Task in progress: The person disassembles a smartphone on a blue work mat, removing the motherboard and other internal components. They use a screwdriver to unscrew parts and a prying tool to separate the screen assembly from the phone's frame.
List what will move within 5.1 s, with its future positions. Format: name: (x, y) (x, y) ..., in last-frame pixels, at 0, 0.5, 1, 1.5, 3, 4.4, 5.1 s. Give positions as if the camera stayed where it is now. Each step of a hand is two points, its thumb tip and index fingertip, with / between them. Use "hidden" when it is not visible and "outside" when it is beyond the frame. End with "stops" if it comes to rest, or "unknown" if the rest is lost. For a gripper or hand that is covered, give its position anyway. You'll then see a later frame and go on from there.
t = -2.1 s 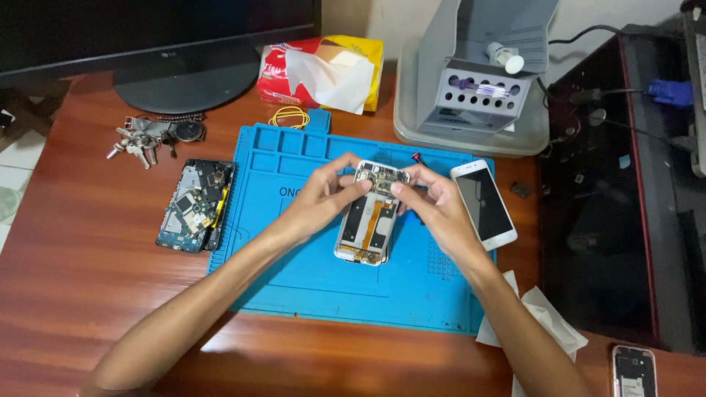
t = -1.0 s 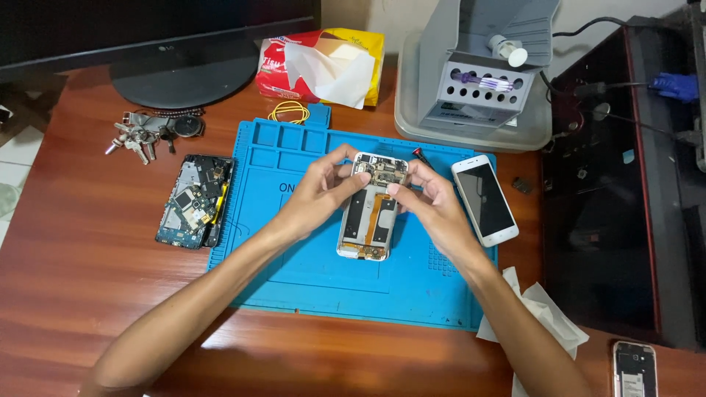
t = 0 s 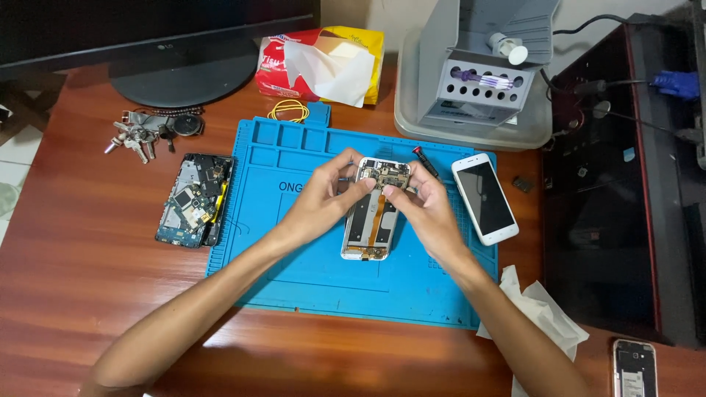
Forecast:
open white phone chassis with orange ribbon cable: (375, 208) (376, 210) (373, 211) (366, 212) (333, 184) (344, 225) (347, 229)
left hand: (374, 183)/(380, 175) (374, 182)/(384, 176) (375, 182)/(383, 176) (375, 184)/(384, 173) (339, 156)/(350, 145) (371, 203)/(390, 196) (373, 210)/(387, 209)
right hand: (379, 188)/(380, 176) (384, 194)/(389, 184) (378, 188)/(386, 186) (393, 178)/(384, 176) (387, 200)/(384, 194) (387, 190)/(386, 186) (386, 187)/(381, 181)

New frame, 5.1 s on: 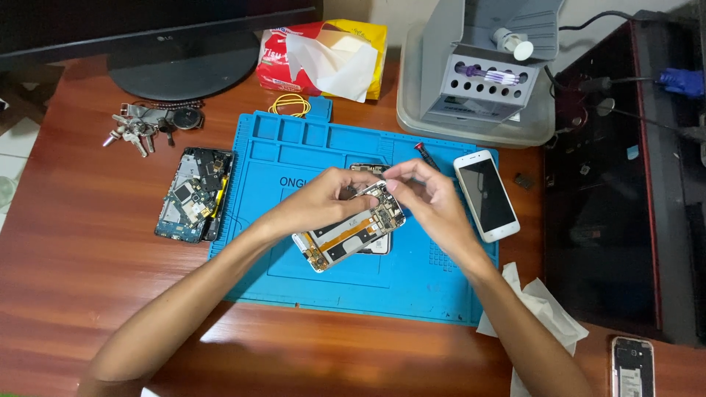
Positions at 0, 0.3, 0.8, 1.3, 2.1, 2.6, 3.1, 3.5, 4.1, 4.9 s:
open white phone chassis with orange ribbon cable: (349, 226) (349, 228) (346, 225) (350, 228) (352, 228) (337, 165) (325, 156) (325, 155) (337, 145) (363, 140)
small black and silver speaker module: hidden hidden hidden hidden hidden (418, 198) (418, 198) (418, 198) (420, 195) (367, 188)
left hand: (376, 207)/(390, 206) (379, 204)/(390, 208) (374, 203)/(384, 206) (374, 206)/(384, 209) (374, 203)/(387, 203) (325, 133)/(327, 130) (313, 119)/(313, 118) (322, 121)/(319, 114) (327, 140)/(328, 109) (338, 162)/(351, 117)
right hand: (389, 184)/(383, 178) (385, 192)/(383, 183) (386, 192)/(385, 184) (387, 195)/(387, 186) (390, 194)/(390, 187) (416, 163)/(416, 139) (416, 169)/(407, 155) (422, 193)/(424, 185) (429, 211)/(431, 197) (383, 201)/(374, 188)

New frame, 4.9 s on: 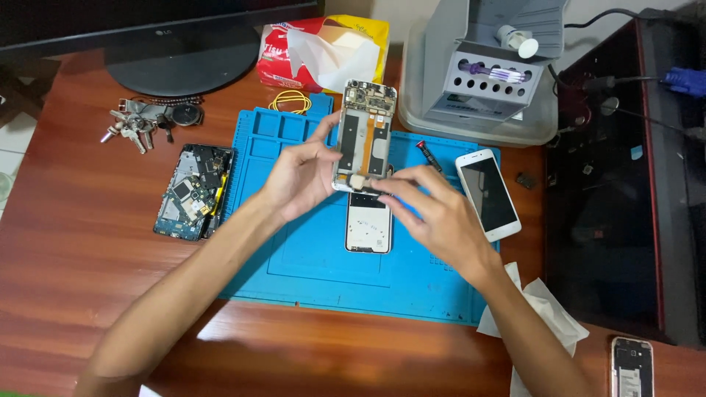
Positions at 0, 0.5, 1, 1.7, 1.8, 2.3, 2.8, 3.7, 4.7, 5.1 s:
open white phone chassis with orange ribbon cable: (365, 137) (368, 136) (369, 139) (371, 147) (370, 147) (374, 143) (371, 145) (371, 143) (353, 118) (343, 130)
black precision screwdriver with red cap: (431, 159) (431, 159) (431, 159) (431, 159) (431, 159) (431, 159) (431, 159) (431, 159) (425, 162) (396, 200)
small black and silver speaker module: (368, 185) (363, 186) (364, 187) (361, 188) (361, 187) (363, 192) (365, 190) (368, 185) (358, 168) (337, 175)
left hand: (339, 160)/(353, 114) (325, 182)/(359, 112) (336, 186)/(357, 118) (338, 187)/(362, 123) (336, 183)/(362, 123) (346, 186)/(361, 121) (349, 183)/(360, 122) (353, 186)/(359, 119) (343, 158)/(335, 88) (339, 135)/(333, 97)
right hand: (385, 199)/(376, 186) (380, 200)/(373, 192) (381, 200)/(371, 194) (383, 196)/(381, 191) (383, 196)/(381, 194) (375, 200)/(374, 188) (376, 197)/(371, 186) (388, 190)/(378, 189) (423, 172)/(426, 158) (395, 213)/(385, 200)

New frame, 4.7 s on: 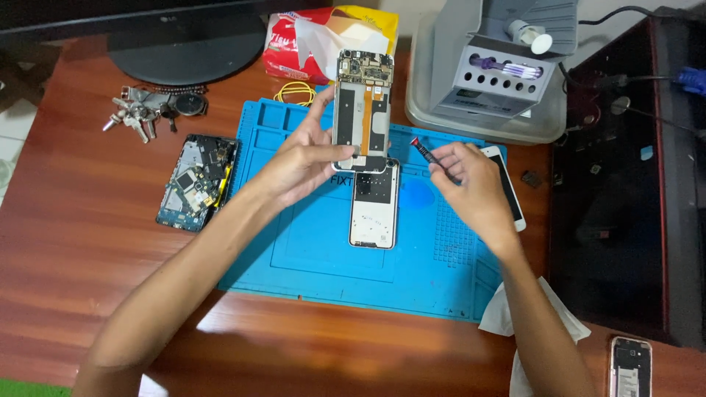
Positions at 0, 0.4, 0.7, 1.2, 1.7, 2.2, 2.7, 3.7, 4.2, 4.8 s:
open white phone chassis with orange ribbon cable: (362, 112) (352, 125) (354, 128) (382, 158) (386, 163) (387, 164) (386, 164) (381, 144) (385, 151) (384, 152)
black precision screwdriver with red cap: (432, 159) (404, 197) (400, 199) (450, 156) (444, 164) (445, 167) (439, 166) (412, 181) (420, 192) (413, 186)
small black and silver speaker module: (366, 163) (344, 170) (347, 173) (367, 206) (370, 211) (370, 212) (367, 211) (383, 192) (385, 199) (385, 199)
left hand: (351, 153)/(344, 81) (347, 129)/(342, 90) (356, 129)/(365, 83) (399, 186)/(401, 168) (401, 184)/(402, 175) (398, 180)/(399, 176) (398, 172)/(400, 171) (373, 194)/(374, 119) (377, 198)/(382, 121) (378, 199)/(382, 125)
right hand: (430, 169)/(433, 155) (402, 210)/(392, 196) (398, 213)/(387, 200) (444, 160)/(445, 141) (437, 171)/(436, 152) (430, 172)/(436, 160) (425, 173)/(428, 156) (412, 189)/(433, 176) (411, 192)/(441, 185) (407, 187)/(427, 170)

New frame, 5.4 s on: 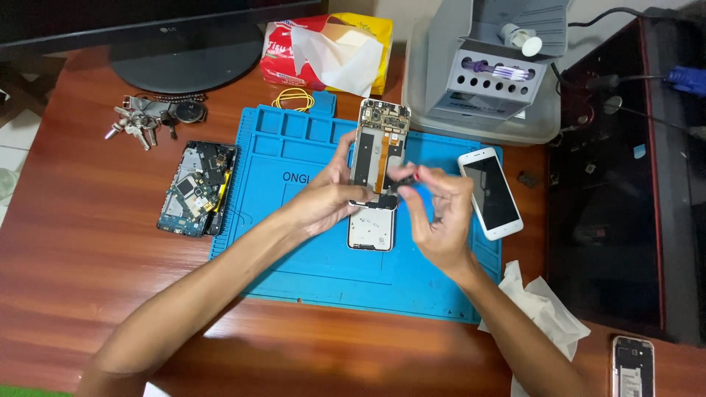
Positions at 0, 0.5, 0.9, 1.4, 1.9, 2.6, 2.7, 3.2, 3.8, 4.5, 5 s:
open white phone chassis with orange ribbon cable: (379, 154) (381, 150) (374, 146) (344, 145) (328, 160) (331, 156) (333, 157) (361, 178) stops
phone back cover with black inner patch: (372, 205) (372, 205) (372, 205) (372, 205) (372, 205) (372, 206) (379, 207) (411, 184) stops
black precision screwdriver with red cap: (403, 182) (402, 186) (400, 187) (375, 196) (415, 174) (405, 201) (410, 199) (449, 165) (412, 157) stops
small black and silver speaker module: (381, 200) (380, 198) (376, 193) (339, 189) (322, 197) (331, 193) (334, 195) (364, 215) stops
left hand: (371, 199)/(374, 129) (371, 197)/(373, 126) (365, 193)/(364, 121) (350, 139)/(342, 115) (328, 148)/(326, 134) (322, 127)/(325, 126) (321, 130)/(325, 131) (353, 164)/(346, 153) (362, 163)/(342, 194) (374, 182)/(377, 175) (374, 182)/(377, 179)
right hand: (395, 190)/(414, 174) (393, 191)/(416, 178) (395, 194)/(420, 185) (374, 209)/(371, 187) (407, 181)/(395, 173) (389, 197)/(401, 191) (390, 196)/(402, 195) (439, 162)/(439, 161) (410, 162)/(410, 145) stops

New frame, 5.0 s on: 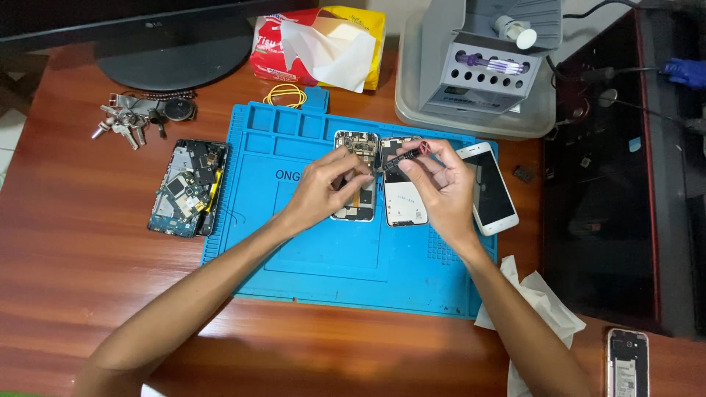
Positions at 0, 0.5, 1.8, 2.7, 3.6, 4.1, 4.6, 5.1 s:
black precision screwdriver with red cap: (404, 158) (391, 168) (362, 209) (352, 210) (349, 208) (346, 212) (404, 160) (406, 163)
left hand: (368, 178)/(371, 175) (366, 178)/(368, 176) (345, 209)/(358, 177) (340, 207)/(349, 189) (338, 208)/(357, 179) (338, 206)/(361, 170) (336, 209)/(360, 168) (358, 192)/(369, 161)
right hand: (404, 162)/(405, 144) (394, 172)/(391, 158) (365, 215)/(368, 207) (352, 216)/(354, 210) (348, 216)/(349, 211) (348, 219)/(348, 216) (407, 168)/(422, 126) (407, 167)/(431, 123)

